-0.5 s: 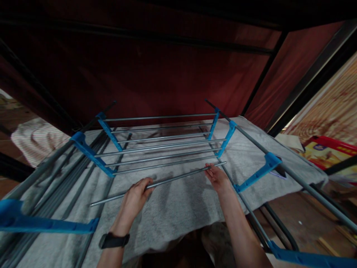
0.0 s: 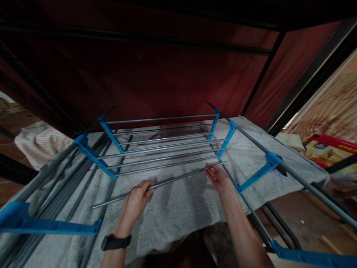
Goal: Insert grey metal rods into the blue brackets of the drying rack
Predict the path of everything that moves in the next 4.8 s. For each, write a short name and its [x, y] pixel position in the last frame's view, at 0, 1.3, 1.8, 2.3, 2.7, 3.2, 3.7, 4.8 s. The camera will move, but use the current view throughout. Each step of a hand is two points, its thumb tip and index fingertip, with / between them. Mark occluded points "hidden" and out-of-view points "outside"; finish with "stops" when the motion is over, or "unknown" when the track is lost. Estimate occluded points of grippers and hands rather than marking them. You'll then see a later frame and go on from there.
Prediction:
grey metal rod: [164, 182] [163, 184] [163, 184] [162, 184] [162, 183] [162, 184] [166, 181] [183, 175]
left hand: [152, 189]/[154, 187] [152, 191]/[155, 187] [156, 191]/[158, 187] [155, 190]/[159, 185] [156, 188]/[159, 184] [159, 189]/[161, 185] [162, 186]/[165, 182] [154, 187]/[157, 184]

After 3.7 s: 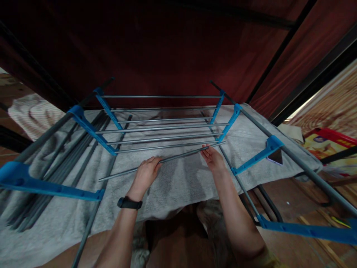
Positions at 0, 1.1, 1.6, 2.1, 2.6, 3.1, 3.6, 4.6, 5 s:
grey metal rod: [164, 160] [181, 155] [184, 154] [188, 153] [187, 152] [185, 152] [180, 152] [168, 153] [162, 152]
left hand: [160, 164]/[163, 161] [153, 164]/[156, 162] [152, 165]/[156, 162] [143, 165]/[147, 164] [139, 164]/[140, 161] [134, 159]/[127, 156] [134, 156]/[134, 154] [141, 151]/[141, 152] [149, 153]/[146, 150]
right hand: [208, 147]/[208, 147] [210, 147]/[211, 146] [207, 148]/[208, 148] [212, 148]/[213, 147] [211, 148]/[211, 147] [209, 148]/[209, 146] [204, 149]/[205, 148] [202, 152]/[203, 150] [200, 151]/[202, 150]

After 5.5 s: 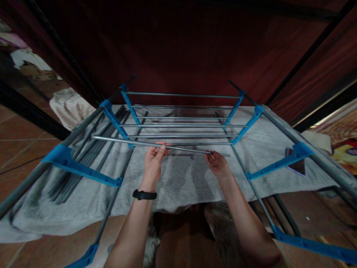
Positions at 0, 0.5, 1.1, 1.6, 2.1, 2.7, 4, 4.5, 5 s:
grey metal rod: [167, 147] [157, 144] [142, 142] [138, 140] [135, 138] [134, 132] [138, 118] [143, 112] [153, 103]
left hand: [165, 146]/[164, 145] [163, 146]/[162, 141] [174, 148]/[170, 139] [165, 146]/[158, 135] [174, 149]/[167, 137] [176, 148]/[173, 139] [180, 152]/[177, 141] [183, 154]/[179, 141] [179, 155]/[177, 141]
right hand: [212, 153]/[214, 152] [217, 156]/[220, 154] [211, 156]/[213, 154] [209, 156]/[212, 154] [203, 158]/[203, 157] [195, 161]/[195, 161] [187, 167]/[185, 164] [185, 168]/[183, 167] [187, 166]/[183, 163]

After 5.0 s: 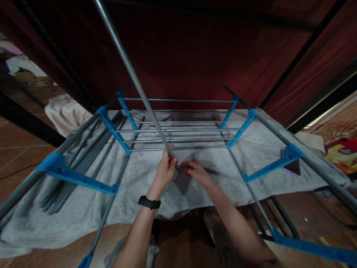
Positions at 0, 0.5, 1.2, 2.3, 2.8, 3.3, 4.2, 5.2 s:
grey metal rod: [150, 109] [178, 103] [190, 123] [185, 156] [181, 157] [179, 161] [178, 161] [189, 155]
left hand: [176, 159]/[173, 145] [167, 160]/[171, 153] [154, 167]/[159, 162] [146, 173]/[158, 164] [147, 171]/[155, 165] [156, 169]/[156, 167] [156, 167]/[158, 165] [169, 159]/[169, 157]
right hand: [184, 170]/[180, 167] [191, 161]/[190, 160] [202, 155]/[201, 153] [213, 150]/[213, 147] [221, 149]/[221, 146] [223, 149]/[224, 149] [224, 152]/[224, 152] [226, 151]/[229, 152]

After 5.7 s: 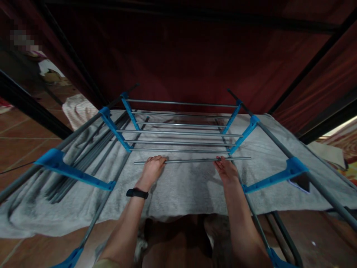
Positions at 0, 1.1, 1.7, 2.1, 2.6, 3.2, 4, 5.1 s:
grey metal rod: [191, 160] [190, 161] [186, 163] [183, 163] [175, 161] [172, 159] [168, 158] [172, 158]
left hand: [163, 164]/[167, 162] [137, 166]/[141, 165] [132, 166]/[134, 162] [132, 160]/[127, 155] [145, 161]/[145, 155] [142, 159]/[124, 152] unknown
right hand: [221, 157]/[223, 160] [221, 160]/[222, 159] [218, 164]/[219, 162] [214, 163]/[215, 163] [210, 162]/[212, 162] [223, 159]/[225, 160] [228, 159]/[228, 161] [223, 160]/[224, 160]

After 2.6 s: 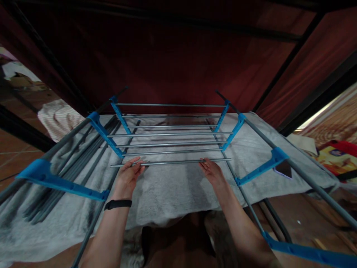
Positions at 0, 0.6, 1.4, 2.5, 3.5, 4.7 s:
grey metal rod: [172, 162] [168, 161] [164, 160] [168, 160] [181, 160] [189, 160]
left hand: [141, 165]/[140, 159] [137, 164]/[116, 158] unknown
right hand: [206, 160]/[207, 160] [217, 156]/[219, 157] [222, 156]/[221, 157] [217, 157]/[218, 157] [210, 159]/[212, 158] [214, 159]/[215, 156]

